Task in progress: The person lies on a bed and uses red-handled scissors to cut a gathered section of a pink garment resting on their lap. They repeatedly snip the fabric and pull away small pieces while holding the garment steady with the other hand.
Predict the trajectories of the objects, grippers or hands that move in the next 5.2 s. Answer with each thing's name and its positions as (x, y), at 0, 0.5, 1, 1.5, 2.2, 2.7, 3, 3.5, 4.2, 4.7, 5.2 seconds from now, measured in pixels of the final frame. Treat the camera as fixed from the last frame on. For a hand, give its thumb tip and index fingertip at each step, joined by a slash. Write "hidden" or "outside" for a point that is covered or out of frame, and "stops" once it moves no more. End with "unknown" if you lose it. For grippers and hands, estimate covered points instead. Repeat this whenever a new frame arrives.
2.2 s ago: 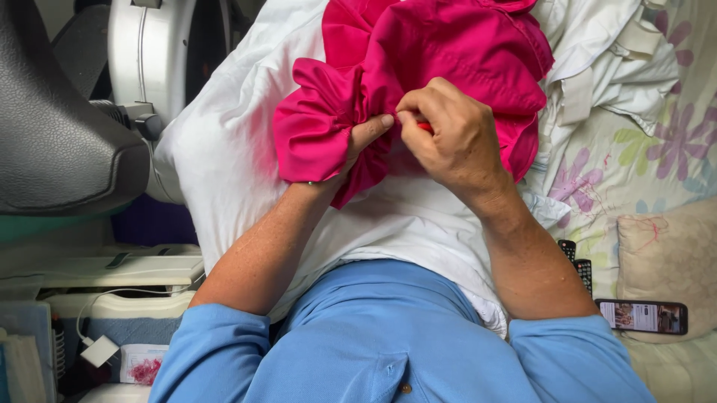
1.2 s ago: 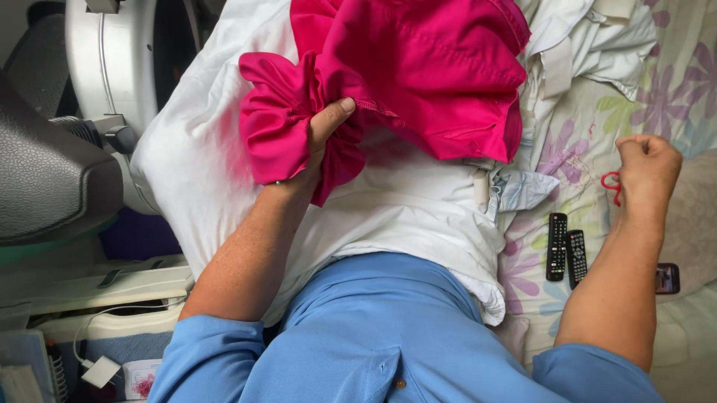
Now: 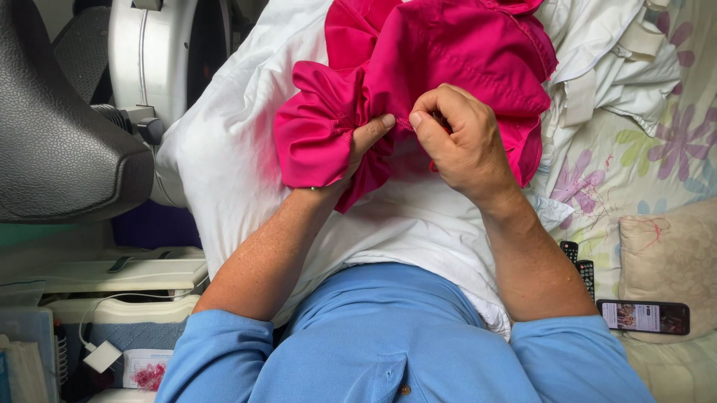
red-handled scissors: (440, 132) (599, 184) (477, 161) (439, 131) (450, 128) (455, 127) (448, 139) (461, 151) (452, 140) (452, 138) (450, 132)
left hand: (392, 116)/(380, 85) (390, 115)/(377, 80) (393, 115)/(378, 77) (389, 117)/(371, 79) (385, 113)/(363, 71) (386, 112)/(369, 104) (387, 112)/(369, 104) (391, 105)/(373, 95) (391, 107)/(374, 93) (388, 102)/(371, 88) (385, 95)/(368, 80)
right hand: (414, 110)/(415, 118) (600, 135)/(603, 141) (462, 133)/(459, 128) (426, 109)/(424, 114) (433, 109)/(431, 110) (436, 107)/(435, 103) (432, 146)/(437, 118) (456, 158)/(458, 132) (442, 146)/(454, 122) (442, 135)/(439, 119) (439, 141)/(448, 117)

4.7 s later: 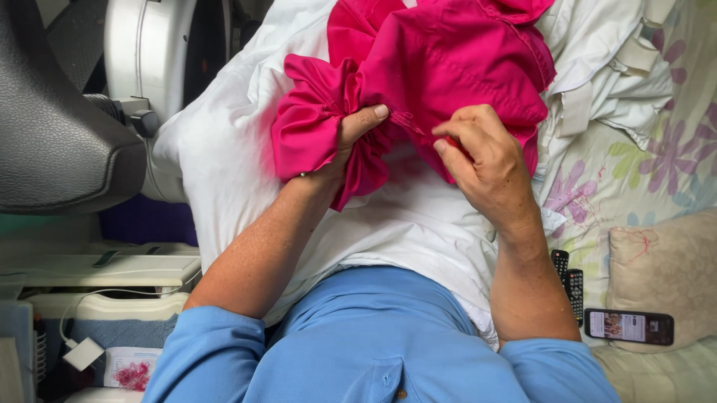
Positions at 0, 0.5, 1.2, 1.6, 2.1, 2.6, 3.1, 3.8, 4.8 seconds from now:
pink garment: (417, 75) (410, 76) (408, 75) (408, 77) (411, 78) (409, 79) (412, 77) (407, 87) (410, 94)
red-handled scissors: (450, 143) (449, 138) (422, 122) (419, 121) (418, 122) (420, 125) (424, 127) (645, 224) (470, 150)
left hand: (390, 105)/(373, 91) (387, 98)/(370, 82) (379, 96)/(362, 80) (379, 96)/(363, 76) (377, 93)/(363, 74) (377, 92)/(364, 72) (379, 95)/(369, 73) (384, 101)/(380, 79) (376, 95)/(375, 73)
right hand: (441, 140)/(438, 124) (437, 146)/(447, 123) (413, 133)/(417, 94) (412, 133)/(410, 96) (415, 131)/(410, 101) (418, 134)/(414, 99) (399, 117)/(404, 113) (635, 211)/(654, 211) (449, 136)/(447, 141)

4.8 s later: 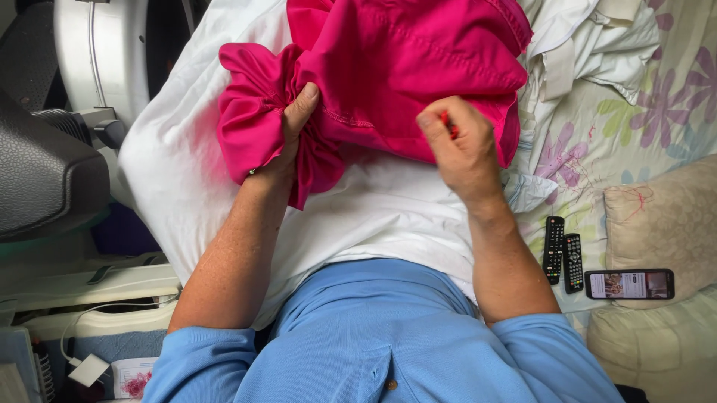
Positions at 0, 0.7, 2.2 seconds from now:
pink garment: (373, 72) (381, 76) (358, 68)
red-handled scissors: (448, 124) (581, 143) (379, 81)
left hand: (335, 78)/(334, 53) (331, 88)/(335, 60) (309, 111)/(325, 76)
right hand: (424, 112)/(423, 118) (558, 126)/(561, 129) (337, 91)/(320, 78)

